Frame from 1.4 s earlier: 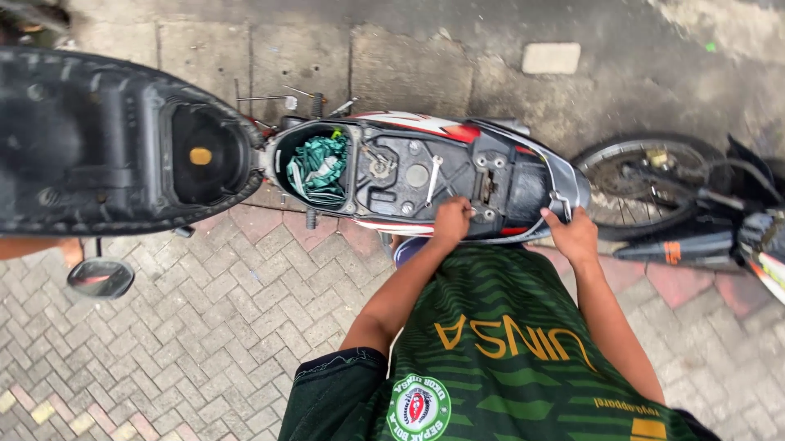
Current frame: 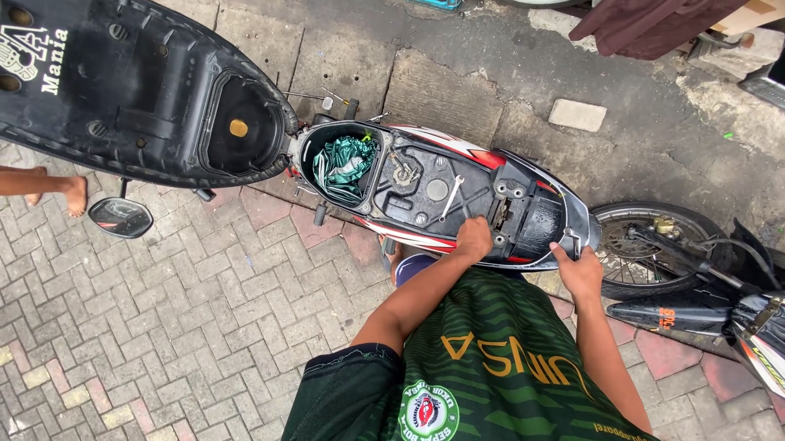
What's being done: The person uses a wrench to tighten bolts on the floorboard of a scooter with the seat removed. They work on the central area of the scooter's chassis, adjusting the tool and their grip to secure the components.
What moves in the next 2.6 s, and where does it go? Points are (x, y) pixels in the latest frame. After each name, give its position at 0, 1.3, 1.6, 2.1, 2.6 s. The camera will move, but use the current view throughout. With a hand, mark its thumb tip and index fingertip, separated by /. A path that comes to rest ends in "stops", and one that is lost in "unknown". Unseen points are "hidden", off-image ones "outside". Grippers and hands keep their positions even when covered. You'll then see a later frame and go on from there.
bent metal socket wrench: (574, 241) (498, 230) (475, 240) (472, 232) (468, 236)
left hand: (486, 233)/(480, 233) (479, 249)/(482, 231) (476, 252)/(475, 234) (476, 257)/(475, 238) (475, 258)/(476, 240)
right hand: (552, 245)/(572, 260) (505, 235)/(514, 229) (479, 240)/(484, 234) stops

